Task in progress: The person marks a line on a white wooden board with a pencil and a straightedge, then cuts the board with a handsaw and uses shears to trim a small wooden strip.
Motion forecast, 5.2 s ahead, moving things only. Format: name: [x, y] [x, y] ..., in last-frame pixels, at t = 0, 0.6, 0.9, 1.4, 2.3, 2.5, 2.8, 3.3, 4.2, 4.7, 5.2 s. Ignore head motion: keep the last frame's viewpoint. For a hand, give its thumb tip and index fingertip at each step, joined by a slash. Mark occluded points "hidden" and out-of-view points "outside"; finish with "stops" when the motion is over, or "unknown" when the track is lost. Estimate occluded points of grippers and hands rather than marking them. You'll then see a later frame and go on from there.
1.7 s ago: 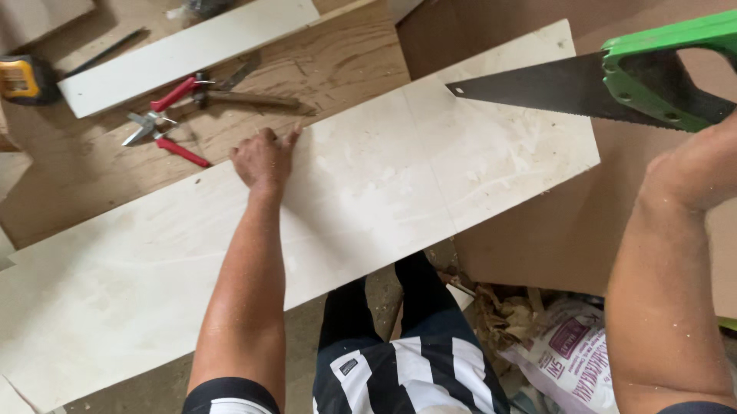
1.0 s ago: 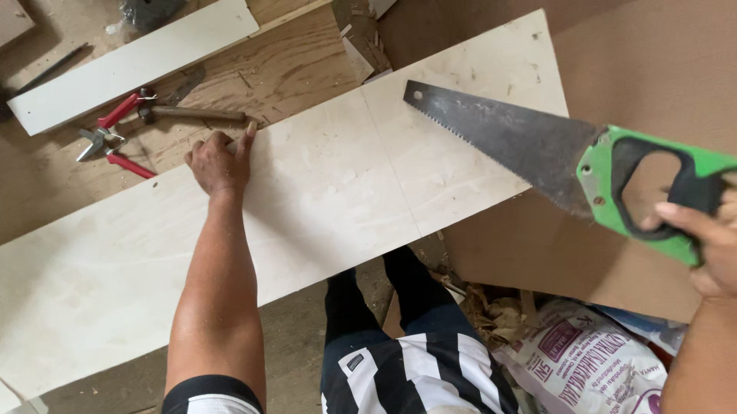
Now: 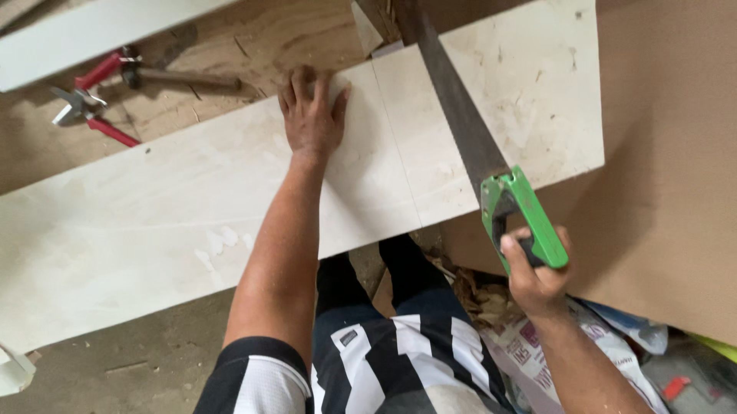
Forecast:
handsaw with green handle: [486, 161] [455, 144] [437, 153] [439, 140] [455, 133] [448, 137] [446, 142] [481, 122] [414, 110] [410, 112] [406, 126]
large white wooden board: [282, 184] [286, 187] [283, 187] [277, 181] [255, 188] [214, 203] [206, 189] [238, 177] stops
left hand: [347, 92]/[329, 73] [347, 97]/[330, 75] [348, 97]/[331, 73] [345, 90]/[322, 61] [159, 304]/[159, 326] [141, 307]/[150, 302] [134, 296]/[138, 293] [332, 91]/[303, 58] [352, 72]/[334, 43] [355, 78]/[343, 49] [340, 34]/[299, 15]
right hand: [509, 245]/[522, 243] [403, 225]/[436, 211] [411, 240]/[438, 222] [410, 219]/[433, 213] [413, 225]/[445, 202] [414, 221]/[443, 199] [403, 224]/[435, 204] [474, 194]/[485, 194] [432, 192]/[444, 183] [427, 193]/[437, 184] [430, 200]/[440, 192]

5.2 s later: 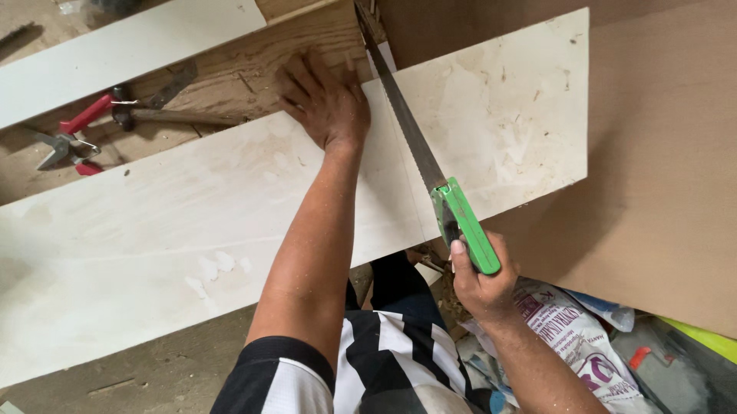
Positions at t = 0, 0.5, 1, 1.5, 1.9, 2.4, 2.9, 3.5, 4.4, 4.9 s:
handsaw with green handle: [430, 170] [427, 119] [418, 143] [419, 154] [421, 154] [419, 156] [416, 159] [413, 155] [419, 149] [415, 148]
left hand: [351, 68]/[308, 49] [346, 72]/[309, 51] [346, 68]/[313, 40] stops
right hand: [457, 245]/[466, 236] [457, 189]/[465, 184] [444, 216]/[455, 211] [443, 223]/[454, 215] [444, 221]/[455, 215] [442, 226]/[452, 221] [436, 227]/[447, 223] [431, 223]/[441, 222] [445, 217]/[455, 213] [440, 218]/[451, 217]

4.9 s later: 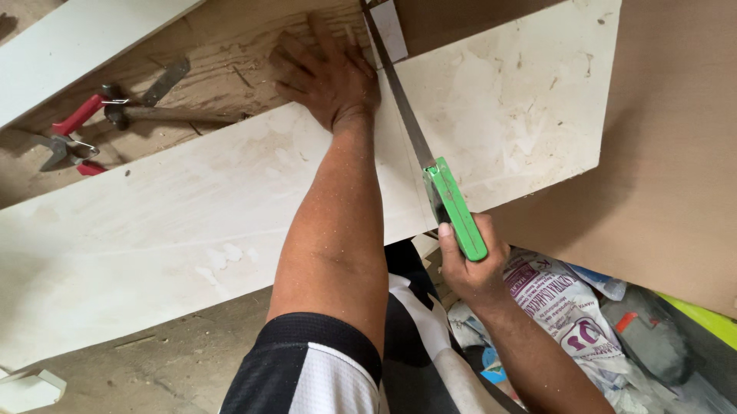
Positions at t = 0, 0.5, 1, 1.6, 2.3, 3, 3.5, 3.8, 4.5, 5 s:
handsaw with green handle: [423, 152] [420, 153] [425, 147] [426, 153] [421, 137] [402, 89] [427, 162] [420, 167] [414, 117] [415, 136]
left hand: [352, 41]/[311, 17] [352, 43]/[312, 15] [353, 46]/[314, 17] [356, 46]/[314, 21] [355, 46]/[314, 18] [353, 40]/[313, 14] [353, 45]/[313, 16] [354, 43]/[314, 16] [354, 35]/[295, 27] [362, 100]/[345, 66]
right hand: [446, 226]/[456, 225] [442, 228]/[454, 228] [449, 221]/[462, 221] [445, 224]/[458, 222] [442, 209]/[451, 203] [411, 136]/[423, 138] [448, 233]/[458, 230] [436, 239]/[447, 238] [429, 168]/[436, 169] [424, 170]/[432, 172]

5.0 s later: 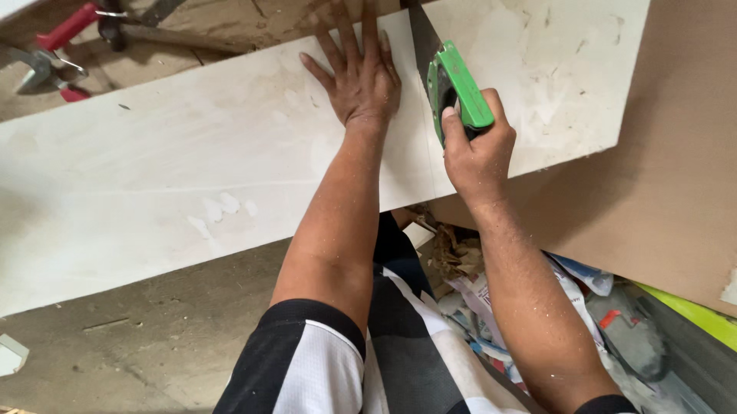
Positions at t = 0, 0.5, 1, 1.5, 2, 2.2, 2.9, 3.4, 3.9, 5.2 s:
handsaw with green handle: [442, 69] [457, 130] [438, 71] [450, 118] [458, 143] [445, 118] [464, 160] [459, 195] [460, 196] [440, 124]
left hand: [382, 42]/[367, 3] [382, 43]/[369, 3] [380, 41]/[366, 6] [379, 46]/[366, 10] [380, 48]/[366, 14] [378, 41]/[363, 9] [390, 91]/[384, 54] [387, 87]/[382, 50] [389, 91]/[380, 56] [385, 89]/[382, 50]
right hand: [448, 109]/[457, 112] [467, 190]/[475, 193] [442, 105]/[449, 102] [462, 174]/[468, 175] [469, 195]/[473, 196] [454, 157]/[460, 157] [470, 207]/[476, 210] [471, 262]/[479, 268] [474, 258]/[482, 262] [447, 161]/[456, 161]

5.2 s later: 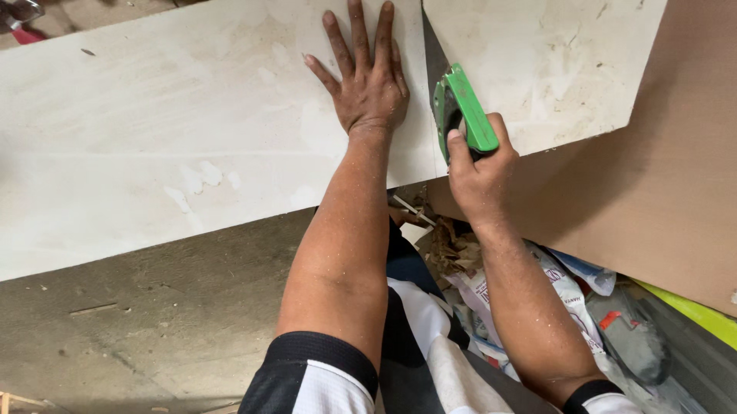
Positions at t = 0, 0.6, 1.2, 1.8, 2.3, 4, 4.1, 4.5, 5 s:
handsaw with green handle: [449, 90] [473, 179] [462, 128] [459, 139] [487, 230] [473, 213] [479, 217] [480, 226] [479, 253]
left hand: [389, 53]/[387, 8] [394, 52]/[390, 5] [392, 55]/[387, 12] [399, 88]/[392, 50] [402, 83]/[395, 43] [399, 82]/[390, 55] unknown
right hand: [455, 132]/[465, 133] [485, 243]/[490, 249] [468, 177]/[473, 177] [459, 153]/[469, 151] [495, 277]/[505, 284] [467, 226]/[476, 228] [469, 223]/[477, 224] [474, 241]/[483, 240] [482, 287]/[490, 291]

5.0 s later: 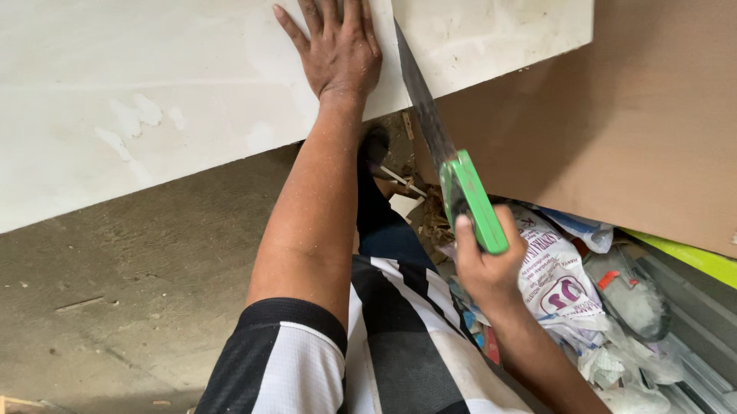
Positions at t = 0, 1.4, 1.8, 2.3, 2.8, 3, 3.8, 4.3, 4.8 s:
handsaw with green handle: [446, 155] [424, 115] [464, 151] [436, 131] outside outside outside stops
large white wooden board: [155, 58] [155, 58] [155, 58] [69, 72] [59, 83] [44, 96] outside outside outside
left hand: [359, 16]/outside [356, 6]/outside [349, 15]/outside [111, 199]/[96, 206] [6, 210]/[38, 187] outside/[12, 182] outside outside [634, 190]/[592, 185]
right hand: [461, 217]/[470, 221] [420, 138]/[429, 132] [459, 188]/[467, 188] [419, 203]/[441, 170] [197, 22]/outside outside outside [722, 11]/outside outside

